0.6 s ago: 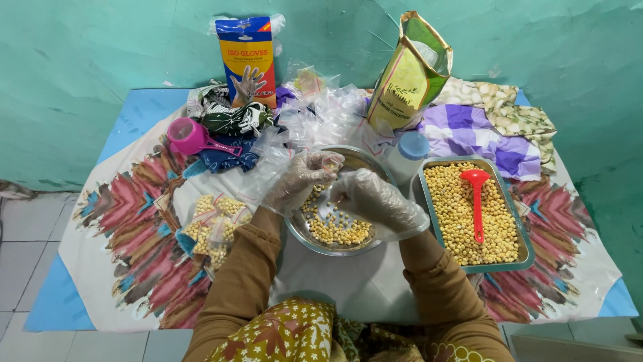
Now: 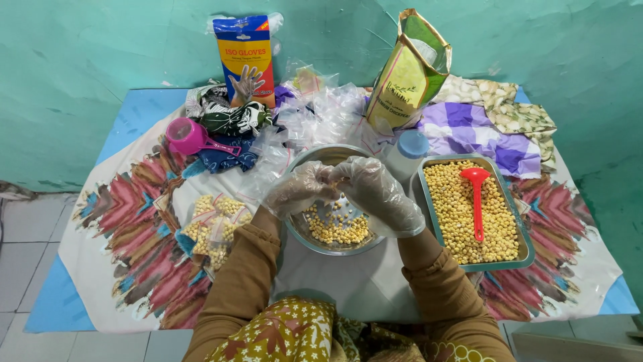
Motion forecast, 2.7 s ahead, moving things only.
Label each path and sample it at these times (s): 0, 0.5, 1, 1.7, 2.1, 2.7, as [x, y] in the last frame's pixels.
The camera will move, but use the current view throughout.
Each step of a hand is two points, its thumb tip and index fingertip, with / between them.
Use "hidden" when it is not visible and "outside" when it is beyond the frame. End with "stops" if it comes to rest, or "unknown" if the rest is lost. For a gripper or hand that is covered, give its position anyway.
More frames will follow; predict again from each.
small clear plastic bag of yellow snack balls: [331, 181] [332, 184] [339, 179] [316, 187] [276, 197] [191, 237]
left hand: [351, 203]/[347, 191] [346, 197]/[350, 186] [348, 174]/[352, 168] [315, 163]/[321, 167] [276, 179]/[281, 179] [174, 220]/[176, 217]
right hand: [334, 186]/[328, 181] [342, 189]/[340, 187] [340, 169]/[344, 168] [321, 166]/[331, 179] [276, 183]/[293, 191] [202, 221]/[216, 220]

